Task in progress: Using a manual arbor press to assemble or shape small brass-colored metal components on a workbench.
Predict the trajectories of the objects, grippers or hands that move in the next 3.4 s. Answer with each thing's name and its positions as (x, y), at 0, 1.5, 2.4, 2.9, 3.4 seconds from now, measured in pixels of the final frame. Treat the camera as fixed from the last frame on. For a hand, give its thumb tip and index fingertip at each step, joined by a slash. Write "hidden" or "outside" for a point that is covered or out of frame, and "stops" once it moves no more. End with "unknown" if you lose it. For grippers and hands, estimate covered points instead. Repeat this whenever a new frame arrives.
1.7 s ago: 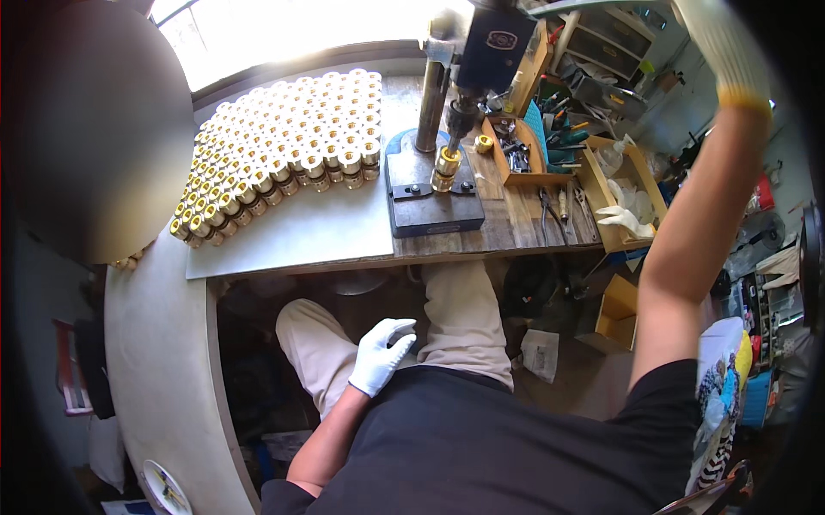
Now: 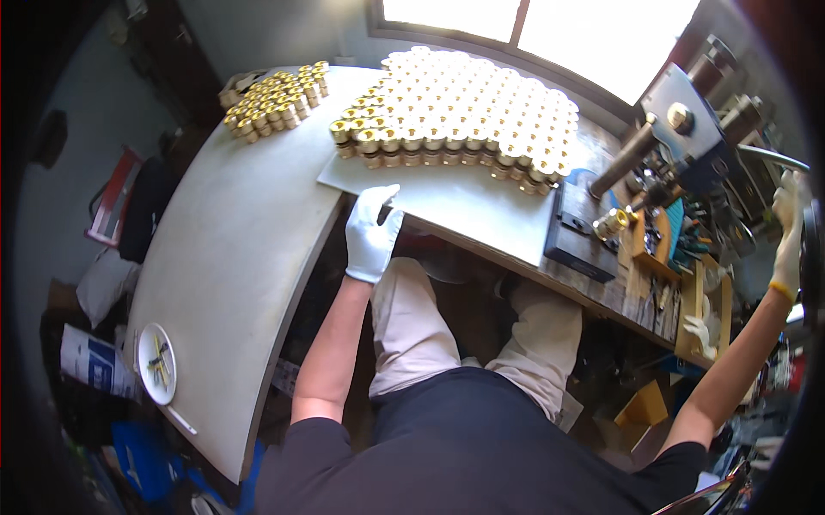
brass fitting: (611, 223) (571, 226) (492, 207) stops
brass fitting: (343, 139) (361, 182) (571, 215) (587, 215) (587, 215)
left hand: (402, 208)/(394, 188) (343, 199)/(334, 184) (568, 216)/(562, 194) (572, 263)/(573, 223) (500, 345)/(506, 327)

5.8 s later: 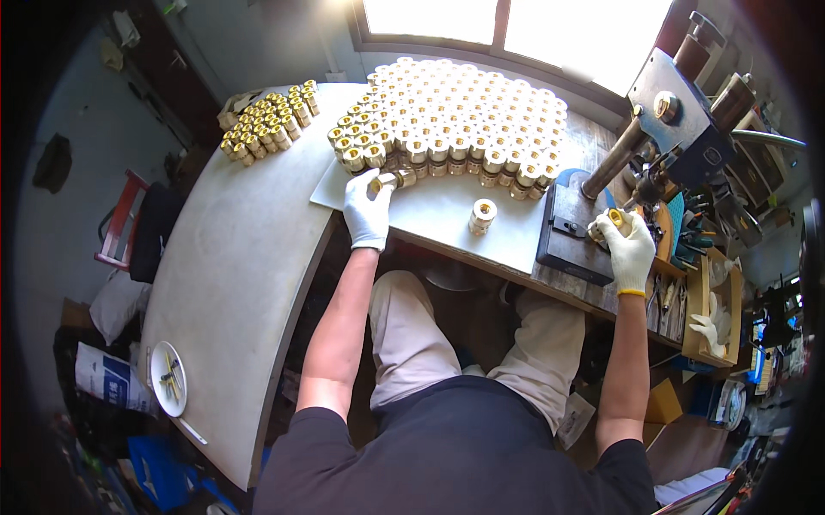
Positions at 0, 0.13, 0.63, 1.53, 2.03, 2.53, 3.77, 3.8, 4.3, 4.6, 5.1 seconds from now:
press lever with red knob: (771, 138) (771, 138) (771, 138) hidden hidden (759, 152) (747, 231) (756, 224) (774, 137) stops
brass fitting: (611, 224) (618, 227) (519, 214) (508, 210) stops
brass fitting: (394, 180) (401, 185) (421, 205) (583, 222) (609, 225) (609, 225) (609, 225) (609, 225) (609, 225) (608, 223) (548, 244)
brass fitting: hidden hidden hidden hidden hidden hidden hidden hidden (407, 160) (407, 174) (420, 183)
left hand: (390, 185)/(377, 170) (393, 193)/(379, 177) (403, 218)/(390, 198) (567, 220)/(562, 199) (587, 253)/(580, 203) (523, 347)/(532, 323) (515, 244)/(513, 215) (480, 214)/(473, 188) (414, 169)/(406, 152) (404, 180)/(393, 161) (407, 194)/(394, 176)
right hand: (604, 218)/(616, 215) (614, 220)/(624, 218) (509, 226)/(520, 208) (518, 337)/(524, 316) (592, 314)/(601, 295) unknown

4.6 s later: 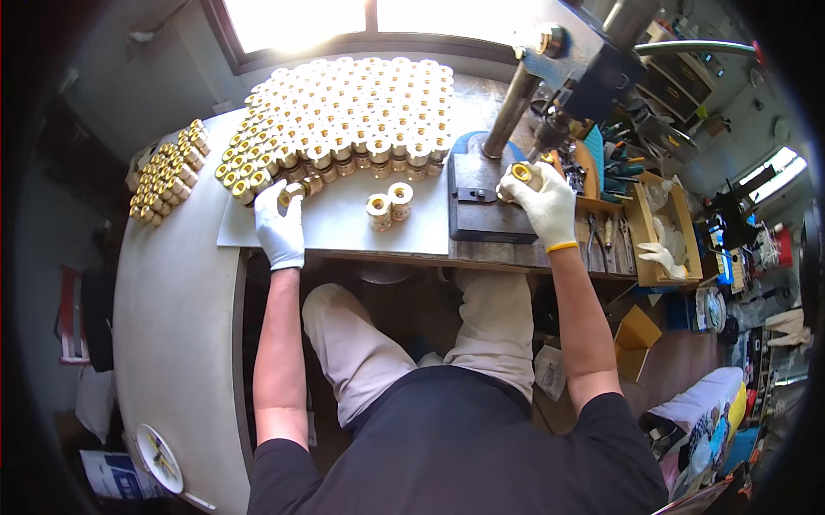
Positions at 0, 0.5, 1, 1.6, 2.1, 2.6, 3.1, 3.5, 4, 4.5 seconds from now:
press lever with red knob: (699, 46) (699, 46) (699, 46) hidden hidden (663, 59) (638, 142) (617, 149) (698, 79) (691, 34)
brass fitting: (516, 180) (449, 223) (397, 221) stops
brass fitting: (297, 192) (311, 197) (344, 192) (488, 185) (515, 183) stops
left hand: (298, 197)/(281, 182) (305, 210)/(287, 197) (329, 213)/(313, 192) (472, 187)/(463, 165) (494, 235)/(480, 185) (474, 327)/(478, 301) (700, 320)/(718, 272) (660, 298)/(674, 255) (442, 336)/(442, 306) (399, 347)/(394, 327)
right hand: (507, 182)/(516, 172) (439, 232)/(451, 213) (407, 238)/(411, 208) (450, 294)/(459, 262) (553, 249)/(566, 212) (734, 52)/(740, 89) (641, 195)/(647, 167) (599, 184)/(606, 162) (752, 122)/(757, 100) (501, 181)/(518, 169)

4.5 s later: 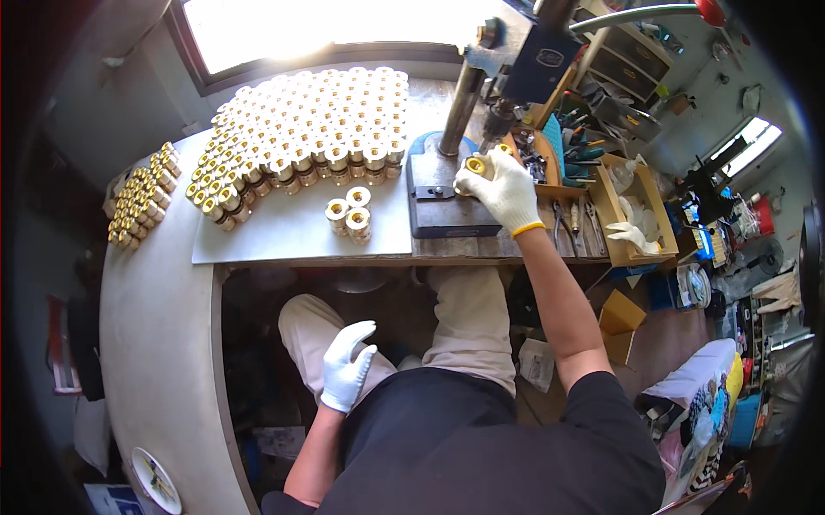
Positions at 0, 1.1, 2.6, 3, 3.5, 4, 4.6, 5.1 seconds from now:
brass fitting: (472, 171) (387, 210) hidden hidden hidden hidden hidden hidden
brass fitting: (218, 214) (218, 214) (218, 214) (218, 214) (218, 214) (218, 214) (218, 218) (309, 226)
left hand: (376, 348)/(370, 328) (393, 254)/(368, 212) (200, 158)/(189, 156) (200, 162)/(183, 152) (211, 168)/(209, 164) (188, 172)/(190, 172) (227, 225)/(214, 223) (287, 239)/(283, 225)
right hand: (463, 176)/(480, 163) (416, 229)/(420, 201) (494, 255)/(497, 258) (495, 255)/(498, 260) (494, 253)/(498, 257) (482, 250)/(486, 250) unknown

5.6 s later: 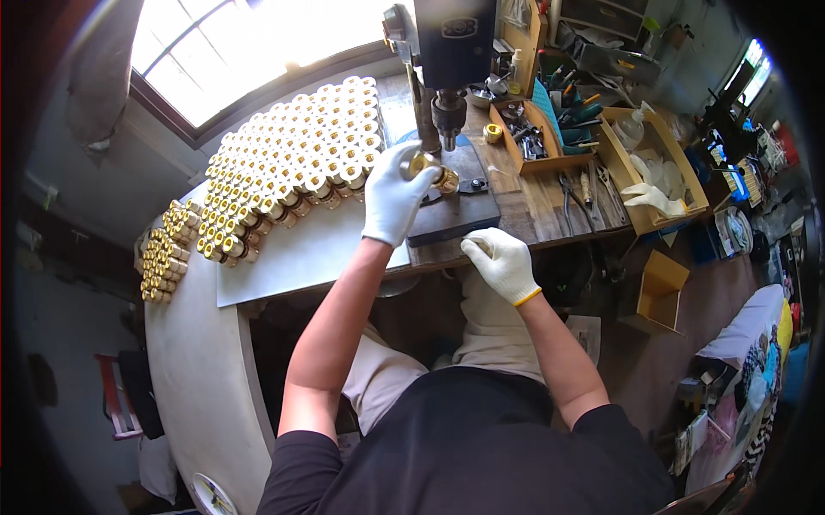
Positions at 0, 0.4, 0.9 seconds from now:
left hand: (436, 172)/(417, 147) (424, 276)/(408, 245) (413, 342)/(414, 327)
right hand: (468, 244)/(470, 240) (498, 229)/(497, 221) unknown

